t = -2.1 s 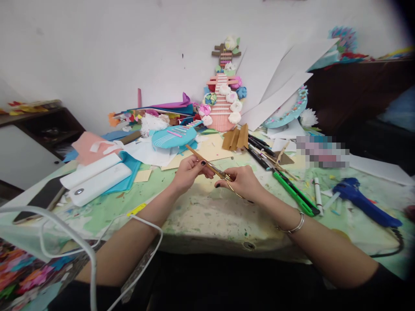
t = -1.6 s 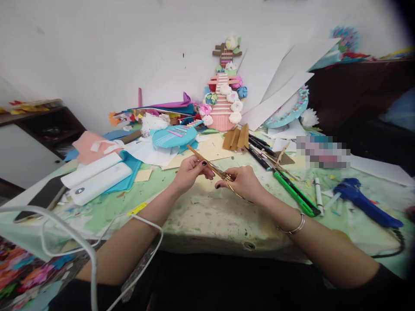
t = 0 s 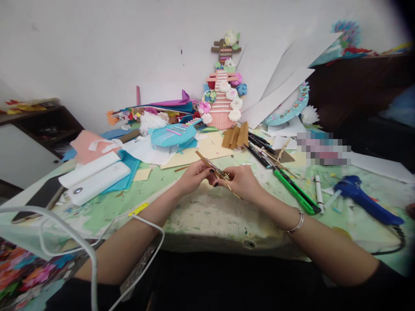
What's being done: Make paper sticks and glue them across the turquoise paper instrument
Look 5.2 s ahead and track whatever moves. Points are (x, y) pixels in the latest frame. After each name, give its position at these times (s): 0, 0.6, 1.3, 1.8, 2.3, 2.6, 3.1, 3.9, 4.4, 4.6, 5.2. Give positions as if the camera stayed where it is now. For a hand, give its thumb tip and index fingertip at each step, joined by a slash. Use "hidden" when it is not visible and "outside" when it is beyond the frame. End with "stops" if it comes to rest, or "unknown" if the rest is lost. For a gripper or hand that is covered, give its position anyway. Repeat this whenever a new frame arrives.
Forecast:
brown paper stick: (209, 165) (211, 167) (207, 162) (201, 158) (202, 158) (204, 160) (198, 156) (192, 150) stops
gold-handled scissors: (224, 177) (224, 177) (238, 166) (241, 165) (236, 157) (236, 157) (243, 165) (234, 162) (225, 172) stops
left hand: (218, 170)/(217, 173) (220, 171)/(221, 175) (211, 161)/(210, 164) (204, 159)/(203, 157) (207, 157)/(205, 159) (213, 164)/(210, 162) (209, 159)/(205, 157) (201, 154)/(202, 152) stops
right hand: (212, 182)/(223, 183) (213, 181)/(219, 184) (228, 164)/(235, 163) (245, 158)/(244, 163) (220, 168)/(219, 168) (219, 170)/(218, 173) (245, 168)/(249, 165) (226, 172)/(230, 166) (217, 182)/(225, 175) stops

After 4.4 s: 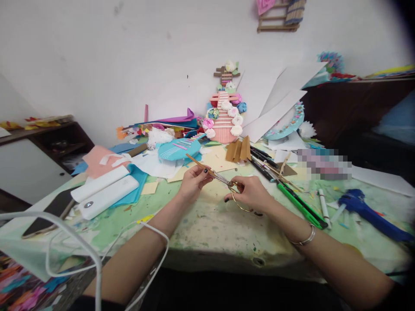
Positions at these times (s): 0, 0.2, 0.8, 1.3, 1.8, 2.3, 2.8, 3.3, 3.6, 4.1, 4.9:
brown paper stick: (202, 166) (201, 165) (200, 166) (200, 166) (200, 166) (200, 166) (201, 166) (200, 166) (202, 167) (204, 169) (209, 172)
left hand: (210, 170)/(209, 169) (210, 170)/(209, 169) (210, 170)/(209, 168) (210, 170)/(209, 169) (210, 170)/(208, 169) (211, 171)/(209, 170) (211, 172)/(210, 170) (211, 171)/(210, 169) (212, 173)/(213, 171) (214, 175)/(215, 172) (218, 178)/(219, 175)
right hand: (223, 196)/(230, 189) (223, 195)/(230, 189) (223, 196)/(232, 190) (222, 194)/(233, 190) (223, 194)/(236, 193) (223, 193)/(237, 195) (223, 193)/(236, 195) (224, 192)/(234, 192) (223, 193)/(235, 193) (222, 194)/(232, 194) (221, 196)/(226, 191)

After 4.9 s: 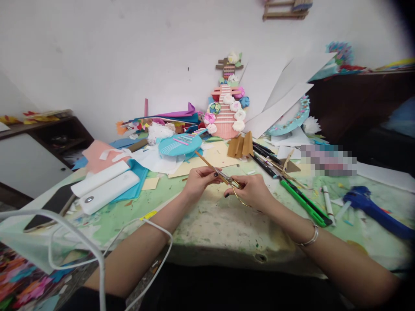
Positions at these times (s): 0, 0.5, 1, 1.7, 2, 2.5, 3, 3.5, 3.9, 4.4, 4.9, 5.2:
right hand: (223, 192)/(228, 187) (223, 192)/(228, 186) (221, 191)/(226, 184) (220, 192)/(224, 184) (221, 190)/(225, 185) (221, 190)/(225, 183) (231, 190)/(223, 187) (230, 190)/(220, 183) (230, 191)/(220, 182) (227, 189)/(220, 187) (227, 188)/(219, 184) (226, 188)/(219, 182)

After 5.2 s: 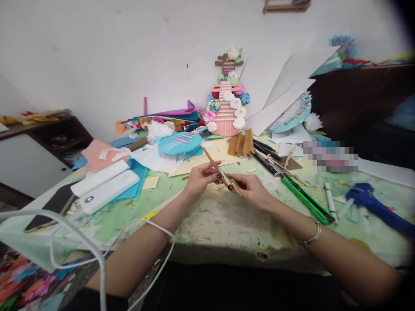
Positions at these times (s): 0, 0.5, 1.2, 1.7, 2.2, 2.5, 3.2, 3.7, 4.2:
brown paper stick: (215, 165) (216, 168) (216, 167) (218, 168) (214, 160) (207, 161) (203, 160) stops
gold-handled scissors: (230, 181) (230, 184) (229, 184) (234, 182) (239, 178) (236, 180) (230, 182) stops
left hand: (223, 175)/(222, 163) (226, 178)/(226, 166) (226, 178)/(226, 166) (225, 176)/(225, 169) (210, 165)/(210, 161) (202, 156)/(201, 157) (204, 158)/(190, 146) (205, 158)/(192, 151) (205, 159)/(192, 152)
right hand: (227, 186)/(219, 180) (226, 185)/(219, 183) (226, 186)/(220, 185) (228, 185)/(220, 180) (232, 180)/(224, 175) (231, 181)/(224, 176) (224, 191)/(228, 187) (224, 191)/(232, 189) (224, 190)/(234, 191)

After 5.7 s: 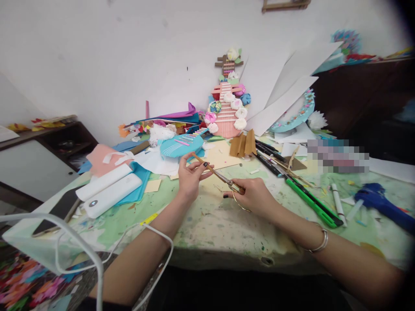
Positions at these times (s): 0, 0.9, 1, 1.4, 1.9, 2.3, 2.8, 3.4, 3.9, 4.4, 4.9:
brown paper stick: (207, 166) (207, 169) (207, 169) (202, 164) (195, 162) (233, 199) (219, 180) (220, 174) stops
gold-handled scissors: (232, 185) (242, 174) (243, 175) (245, 178) (245, 178) (245, 178) hidden hidden hidden hidden hidden
turquoise paper instrument: (183, 145) (183, 145) (183, 145) (183, 145) (182, 144) (205, 143) (227, 166) stops
left hand: (208, 163)/(196, 154) (205, 160)/(193, 153) (205, 160)/(193, 153) (203, 158)/(202, 157) (192, 155)/(197, 158) (227, 201)/(237, 195) (222, 184)/(227, 174) (234, 189)/(222, 169) (234, 187)/(220, 169) (234, 188)/(212, 166) (234, 188)/(213, 169)
right hand: (225, 193)/(237, 195) (244, 179)/(241, 173) (245, 177)/(241, 173) (218, 165)/(215, 164) (188, 138)/(188, 140) (224, 153)/(229, 154) (254, 186)/(255, 186) stops

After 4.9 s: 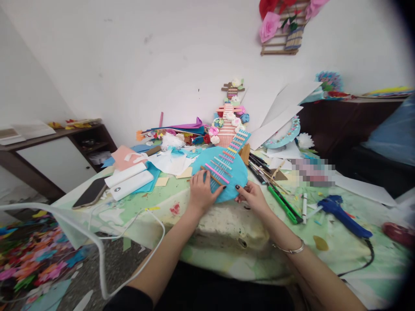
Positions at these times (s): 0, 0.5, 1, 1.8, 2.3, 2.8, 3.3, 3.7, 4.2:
brown paper stick: (214, 177) (215, 179) (214, 178) (216, 182) (218, 182) (220, 184) (205, 170) (205, 169) (202, 168)
turquoise paper instrument: (221, 171) (222, 174) (222, 174) (226, 182) stops
left hand: (224, 186)/(210, 171) (224, 187)/(210, 171) (223, 187)/(208, 171) (222, 192)/(214, 174) (223, 192)/(217, 174) (226, 194)/(219, 176) (207, 175)/(200, 162) (205, 172)/(199, 162) (204, 172)/(199, 162)
right hand: (236, 186)/(238, 187) (234, 187)/(238, 187) (234, 187)/(238, 187) (231, 199)/(233, 196) (315, 215)/(310, 209) (267, 182)/(264, 180) (216, 173)/(215, 171) (213, 168)/(215, 165) (220, 152)/(220, 152)

